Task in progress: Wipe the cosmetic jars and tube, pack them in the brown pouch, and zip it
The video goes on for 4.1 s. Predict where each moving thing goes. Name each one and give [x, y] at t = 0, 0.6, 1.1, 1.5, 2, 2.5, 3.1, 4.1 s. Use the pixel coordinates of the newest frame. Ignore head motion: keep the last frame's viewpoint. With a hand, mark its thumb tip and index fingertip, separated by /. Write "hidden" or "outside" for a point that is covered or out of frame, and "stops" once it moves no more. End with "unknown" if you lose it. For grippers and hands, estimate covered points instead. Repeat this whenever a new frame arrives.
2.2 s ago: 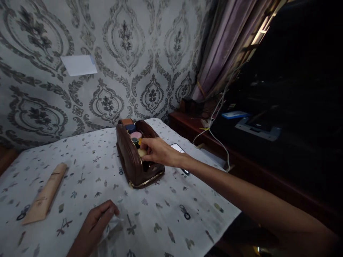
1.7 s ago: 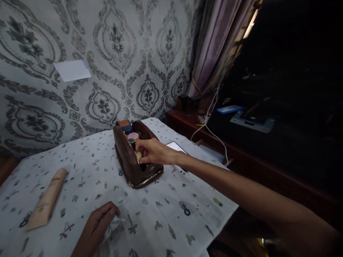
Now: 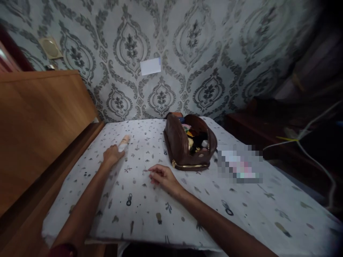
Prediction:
beige cosmetic tube: [123, 144] [137, 177] [141, 177] [136, 174] [138, 175] [134, 174] [137, 175] [138, 172]
white wipe: [121, 148] [121, 163] [137, 172] [122, 163] [130, 167] hidden hidden hidden
left hand: [125, 153]/[119, 151] [127, 164]/[127, 153] [136, 171]/[138, 170] [122, 165]/[128, 159] [132, 161]/[132, 166] [151, 177]/[150, 176] [128, 163]/[129, 166] [130, 163]/[130, 165]
right hand: [149, 174]/[148, 172] [148, 184]/[148, 173] [149, 183]/[152, 181] [150, 183]/[150, 179] [150, 185]/[152, 182] [151, 184]/[150, 180] [149, 183]/[151, 179] [150, 177]/[149, 170]

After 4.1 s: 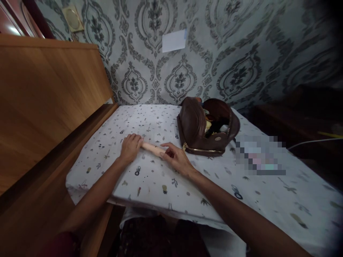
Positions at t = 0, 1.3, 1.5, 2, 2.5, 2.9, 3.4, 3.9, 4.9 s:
beige cosmetic tube: [150, 147] [152, 146] [153, 146] [157, 146] [152, 145] [152, 143] [152, 144] [157, 144] [156, 147]
white wipe: hidden hidden hidden [158, 146] [140, 139] [166, 148] [139, 135] [149, 138] [143, 141]
left hand: [142, 139]/[142, 142] [144, 133]/[144, 137] [144, 135]/[144, 135] [156, 145]/[162, 143] [137, 140]/[143, 137] [159, 150]/[166, 146] [135, 138]/[142, 133] [147, 140]/[153, 135] [142, 141]/[148, 136]
right hand: [161, 153]/[159, 147] [163, 151]/[162, 148] [163, 153]/[163, 147] [166, 155]/[164, 150] [165, 155]/[164, 149] [165, 152]/[164, 151] [164, 151]/[164, 149] [166, 147]/[167, 151] [169, 146]/[171, 153]

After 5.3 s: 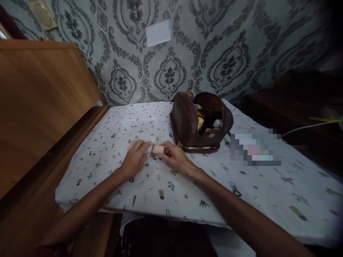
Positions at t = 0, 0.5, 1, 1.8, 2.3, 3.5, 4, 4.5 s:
beige cosmetic tube: [152, 148] [148, 147] [154, 144] [160, 145] [157, 152] [153, 137] [157, 147] [163, 134]
white wipe: [149, 150] [134, 146] [134, 153] [139, 149] [146, 149] [156, 151] hidden hidden
left hand: [147, 151]/[152, 144] [137, 149]/[138, 145] [139, 147]/[140, 145] [141, 139]/[143, 142] [156, 129]/[146, 138] [161, 129]/[154, 132] unknown
right hand: [161, 155]/[160, 150] [159, 153]/[162, 151] [170, 136]/[171, 144] [158, 151]/[159, 151] [153, 160]/[157, 159] [152, 168]/[157, 155] [162, 165]/[149, 160] [160, 152]/[158, 151]

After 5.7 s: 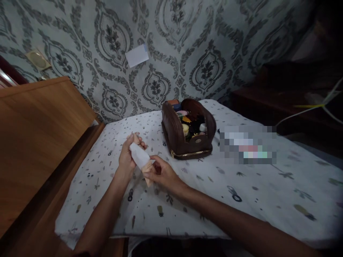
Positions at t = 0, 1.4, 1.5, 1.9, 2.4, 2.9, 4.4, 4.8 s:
beige cosmetic tube: [144, 163] [173, 158] [180, 158] [204, 151] [217, 139] [206, 111] [189, 114] [189, 111]
white wipe: [139, 156] [147, 161] [151, 163] [176, 181] [183, 177] [198, 166] [166, 162] [163, 140]
left hand: [136, 134]/[138, 136] [158, 161]/[157, 156] [163, 166]/[161, 162] [187, 171]/[181, 172] [196, 160]/[190, 162] [208, 139]/[199, 130] [166, 134]/[170, 142] [172, 114]/[171, 120]
right hand: [144, 173]/[145, 161] [188, 159]/[187, 151] [199, 153]/[196, 144] [230, 132]/[217, 127] [252, 121]/[239, 109] [202, 112]/[200, 107] [194, 123]/[186, 109] [196, 122]/[189, 117]

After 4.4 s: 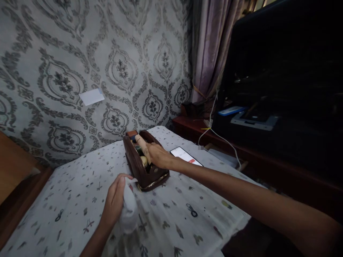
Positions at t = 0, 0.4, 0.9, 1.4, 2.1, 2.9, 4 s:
white wipe: [129, 207] [124, 183] [140, 127] [147, 139] [144, 135] [144, 134] hidden
left hand: [125, 175]/[132, 179] [127, 155]/[129, 158] [141, 125]/[139, 126] [139, 141]/[143, 143] [138, 135]/[140, 133] [139, 135]/[143, 134] unknown
right hand: [149, 155]/[141, 143] [150, 154]/[144, 150] [151, 155]/[147, 152] [150, 154]/[146, 153] [150, 160]/[148, 154] [152, 157]/[151, 159] [153, 148]/[150, 140]

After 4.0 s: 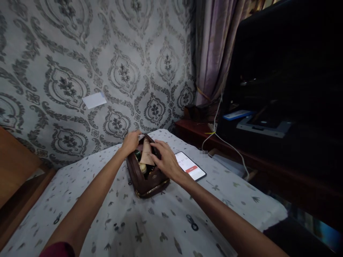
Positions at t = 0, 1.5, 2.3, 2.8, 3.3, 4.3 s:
right hand: [151, 153]/[149, 145] [165, 153]/[158, 151] [160, 135]/[150, 140] unknown

